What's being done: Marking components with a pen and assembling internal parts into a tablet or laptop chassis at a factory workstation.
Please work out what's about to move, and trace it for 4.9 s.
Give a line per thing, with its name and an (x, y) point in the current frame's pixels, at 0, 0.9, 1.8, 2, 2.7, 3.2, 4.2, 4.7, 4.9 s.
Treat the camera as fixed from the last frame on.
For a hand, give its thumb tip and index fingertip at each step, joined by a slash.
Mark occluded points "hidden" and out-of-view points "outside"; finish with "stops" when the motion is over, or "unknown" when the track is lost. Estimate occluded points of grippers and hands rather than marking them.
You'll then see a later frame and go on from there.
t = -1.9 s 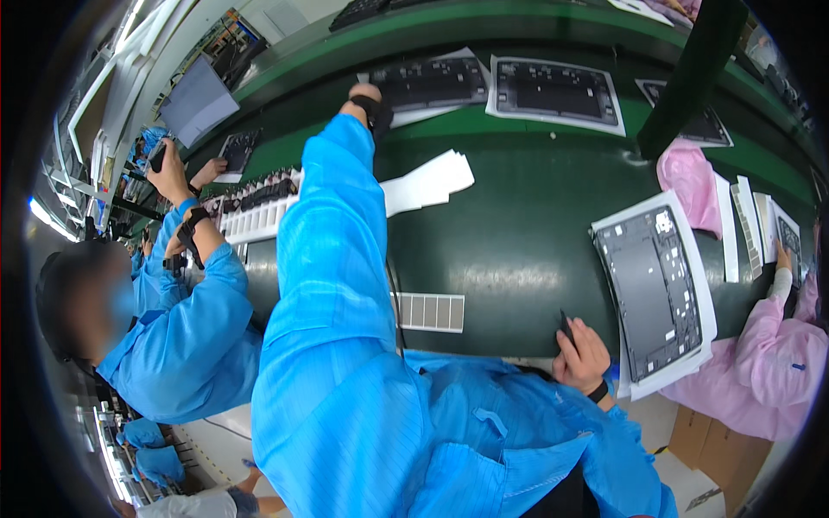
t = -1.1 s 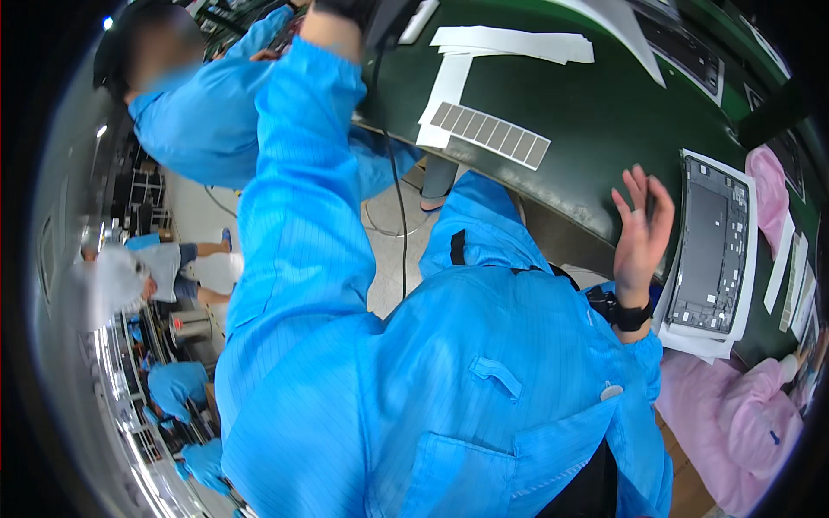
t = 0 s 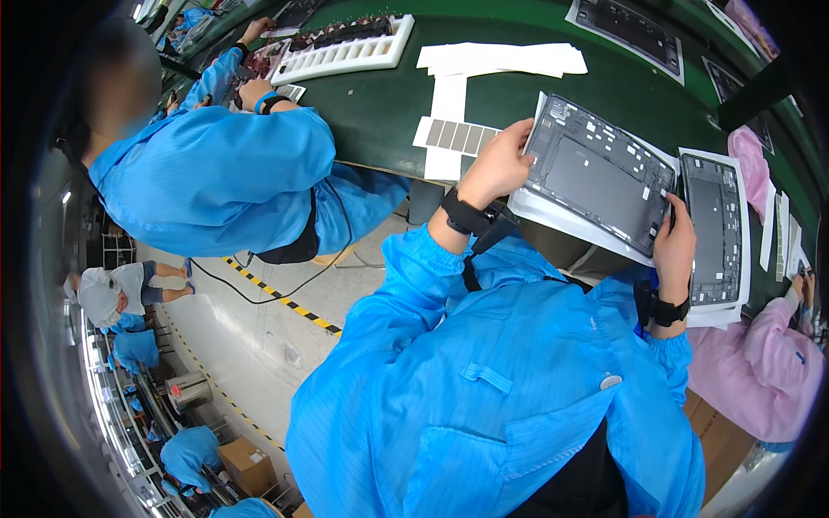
black pen-like tweezers: hidden (527, 131) (522, 136) (525, 133) (575, 168) (568, 177) (511, 136) (510, 131) (555, 125)
strip of gray adhesive pads: (459, 137) (495, 157) (490, 157) (488, 155) (489, 156) (489, 156) (481, 154) (481, 153) (488, 157)
left hand: (532, 158)/(532, 128) (514, 192)/(511, 158) (518, 195)/(514, 164) (518, 195)/(514, 164) (523, 195)/(525, 172) (528, 198)/(534, 169) (507, 197)/(513, 168) stops
right hand: (671, 216)/(671, 195) (509, 125)/(508, 134) (506, 133)/(504, 138) (508, 127)/(502, 125) (561, 158)/(557, 156) (553, 167)/(553, 164) (495, 130)/(498, 141) (497, 126)/(490, 125) (543, 116)/(535, 116)

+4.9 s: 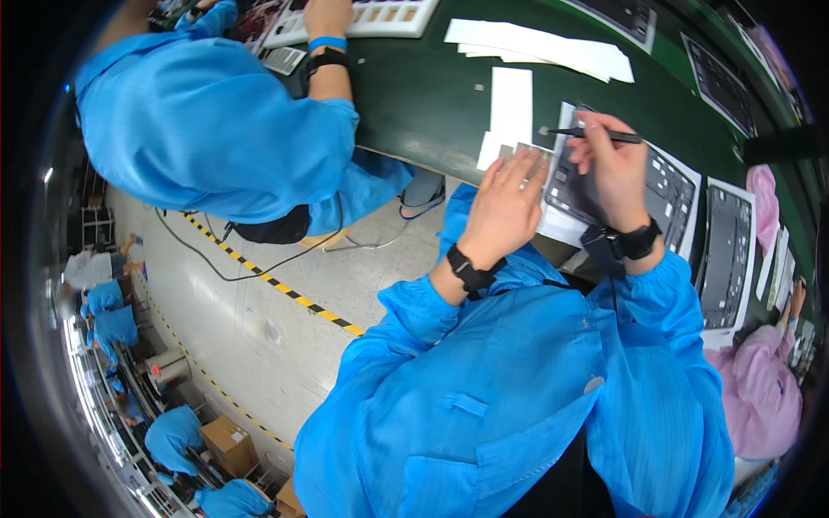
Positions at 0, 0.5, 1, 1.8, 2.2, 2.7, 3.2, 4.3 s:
black pen-like tweezers: (597, 133) (704, 237) (694, 238) (692, 246) (693, 246) (732, 253) (644, 150) (548, 135)
left hand: (532, 198)/(543, 168) (637, 249)/(652, 233) (646, 260)/(662, 243) (647, 262)/(661, 243) (646, 267)/(663, 244) (648, 264)/(660, 241) (608, 225)/(613, 199) (560, 206)/(544, 160)
right hand: (588, 122)/(576, 118) (699, 228)/(690, 226) (687, 232)/(680, 229) (688, 235)/(682, 234) (688, 236)/(683, 234) (729, 238)/(718, 236) (637, 134)/(625, 143) (532, 130)/(526, 129)

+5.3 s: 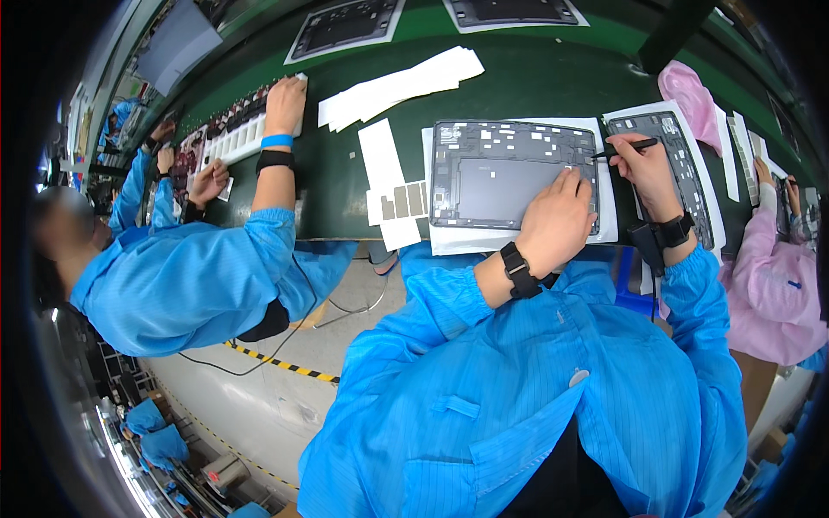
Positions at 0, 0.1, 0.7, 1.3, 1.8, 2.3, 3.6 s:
dark tablet chassis on white sheet: (513, 175) (513, 175) (513, 175) (513, 175) (518, 180) (517, 158) outside
black pen-like tweezers: (626, 148) (621, 149) (616, 142) (618, 142) (598, 212) (602, 218) (588, 222)
left hand: (590, 214)/(583, 184) (589, 215)/(584, 182) (586, 213)/(583, 183) (601, 198)/(587, 166) (431, 167)/(419, 175) (437, 128)/(445, 140) outside
right hand: (615, 141)/(608, 140) (611, 142)/(605, 143) (603, 142)/(600, 142) (608, 138)/(605, 140) (595, 220)/(593, 203) (597, 216)/(594, 200) (576, 238)/(578, 215)

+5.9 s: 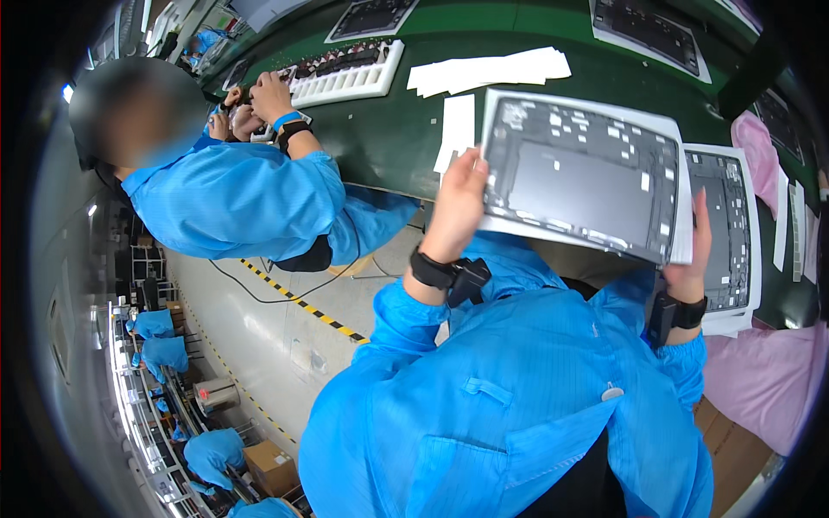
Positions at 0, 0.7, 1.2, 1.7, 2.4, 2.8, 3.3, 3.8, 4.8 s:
black pen-like tweezers: hidden (657, 181) (507, 146) (503, 144) (526, 133) (568, 187) (561, 190) (560, 191) (503, 150)
left hand: (481, 161)/(488, 152) (518, 203)/(504, 173) (510, 205)/(498, 169) (512, 205)/(503, 172) (509, 202)/(503, 174) (499, 204)/(503, 193) (506, 210)/(510, 201) (510, 212)/(510, 193) (517, 217)/(504, 179)
right hand: (695, 193)/(668, 179) (662, 173)/(642, 161) (498, 142)/(500, 145) (493, 142)/(492, 146) (518, 127)/(512, 123) (561, 181)/(553, 179) (551, 186)/(546, 184) (550, 187)/(545, 186) (492, 148)/(495, 151)

